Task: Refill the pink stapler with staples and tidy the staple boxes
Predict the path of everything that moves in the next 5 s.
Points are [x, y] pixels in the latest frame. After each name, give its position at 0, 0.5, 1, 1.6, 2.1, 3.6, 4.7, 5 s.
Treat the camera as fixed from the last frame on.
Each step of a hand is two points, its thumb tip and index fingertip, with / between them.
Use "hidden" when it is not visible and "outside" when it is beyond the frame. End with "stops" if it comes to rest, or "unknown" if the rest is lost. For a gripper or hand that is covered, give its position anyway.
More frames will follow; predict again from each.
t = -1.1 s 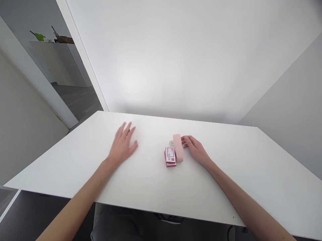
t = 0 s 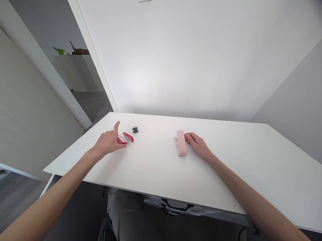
pink stapler: [181, 143] [181, 143] [178, 142] [176, 147] [177, 147] [180, 148] [175, 145] [175, 145]
red and white staple box: [121, 140] [116, 143] [111, 145] [113, 145] [113, 145] [113, 145] [113, 147] [108, 142]
left hand: [127, 144]/[118, 123] [121, 133]/[105, 119] [119, 146]/[110, 134] [172, 151]/[171, 150] [173, 151]/[170, 151] [173, 153]/[172, 150] [122, 149]/[114, 139] [108, 139]/[106, 137]
right hand: [186, 135]/[183, 138] [186, 135]/[183, 138] [177, 150]/[175, 139] [176, 151]/[174, 149] [176, 149]/[173, 147] [185, 143]/[188, 145] [186, 138]/[185, 137] [186, 137]/[185, 137]

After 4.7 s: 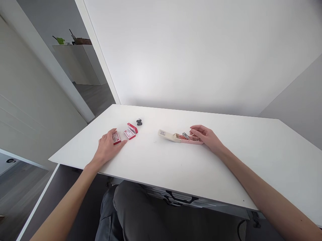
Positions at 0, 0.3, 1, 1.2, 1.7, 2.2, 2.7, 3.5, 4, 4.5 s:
red and white staple box: [116, 138] [112, 133] [120, 133] [122, 136] stops
red and white staple box: [130, 133] [130, 133] [126, 127] [117, 122] [129, 132] stops
red and white staple box: [133, 127] [133, 127] [133, 127] [133, 127] [133, 128] [147, 128] [169, 147] [177, 151] [176, 149] [171, 140]
left hand: [126, 141]/[117, 130] [112, 129]/[109, 127] [132, 129]/[123, 122] [111, 119]/[120, 121] [138, 134]/[127, 122] [153, 131]/[142, 119] [175, 156]/[169, 137] [175, 150]/[172, 146] [177, 153]/[172, 145] [170, 142]/[165, 142]
right hand: [193, 130]/[191, 130] [193, 129]/[191, 129] [192, 130]/[190, 129] [192, 130]/[190, 130] [191, 130]/[190, 130] [195, 126]/[194, 127] [179, 151]/[178, 149] [177, 148]/[173, 150] [178, 146]/[173, 147] [176, 150]/[173, 142]

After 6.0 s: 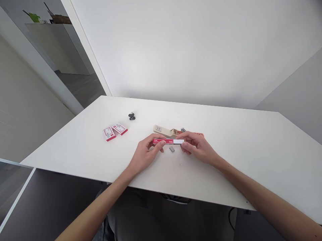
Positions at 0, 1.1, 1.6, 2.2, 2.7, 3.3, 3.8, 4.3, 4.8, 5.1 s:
red and white staple box: [165, 141] [146, 135] [121, 137] [118, 137] stops
small strip of metal staples: [172, 149] [172, 149] [172, 149] [172, 149] [173, 146] [186, 127] [183, 130] stops
left hand: [166, 140]/[167, 140] [151, 134]/[149, 133] [128, 139]/[121, 128] [152, 138]/[156, 128] [155, 137]/[161, 131] [160, 140]/[165, 137] stops
right hand: [181, 143]/[177, 142] [177, 144]/[172, 139] [176, 148]/[171, 146] [173, 150]/[173, 150] [175, 147]/[171, 147] [190, 128]/[187, 127] [188, 131]/[185, 131] stops

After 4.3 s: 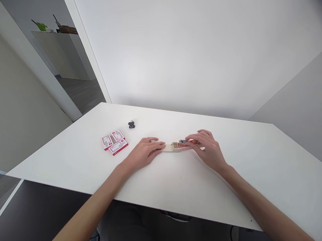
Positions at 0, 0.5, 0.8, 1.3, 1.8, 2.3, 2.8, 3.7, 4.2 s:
right hand: [190, 142]/[187, 143] [190, 141]/[187, 143] [190, 142]/[186, 143] [196, 134]/[194, 136] [196, 131]/[194, 134] [184, 144]/[181, 139] [179, 151]/[177, 146] [177, 156]/[169, 142] [181, 151]/[178, 133]

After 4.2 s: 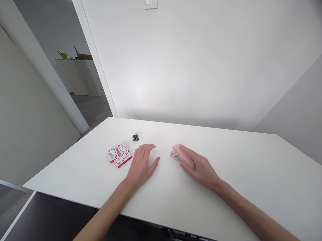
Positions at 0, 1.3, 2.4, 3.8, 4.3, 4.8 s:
pink stapler: [183, 156] [178, 161] stops
black binder clips: [135, 137] [135, 137] [135, 137] [138, 137] [146, 140] [171, 152]
red and white staple box: [113, 155] [113, 155] [118, 157] [170, 164] stops
red and white staple box: [123, 149] [123, 149] [127, 153] [170, 173] stops
red and white staple box: [123, 159] [165, 166] [169, 176] stops
left hand: [157, 158]/[157, 148] [166, 174]/[164, 157] [130, 157]/[123, 143] [146, 147]/[144, 139] [143, 148]/[145, 135] [156, 161]/[165, 144]
right hand: [184, 163]/[180, 145] [183, 157]/[179, 146] stops

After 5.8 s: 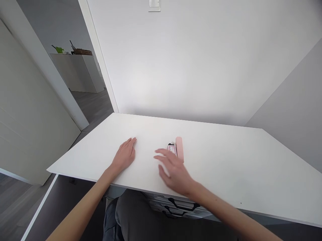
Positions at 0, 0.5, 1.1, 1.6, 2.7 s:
pink stapler: [180, 149] [180, 149] [193, 149] [220, 146] [239, 146]
black binder clips: [171, 144] [171, 144] [181, 143] [205, 143] [222, 142]
red and white staple box: [172, 149] [172, 149] [186, 151] [214, 149] [232, 148]
red and white staple box: [171, 158] [171, 158] [185, 159] [215, 156] [231, 155]
red and white staple box: [171, 160] [171, 160] [185, 162] [215, 159] [231, 158]
right hand: [161, 166]/[151, 157] [145, 149]/[154, 140] [161, 144]/[169, 137] [187, 143]/[192, 136] [197, 140]/[201, 135]

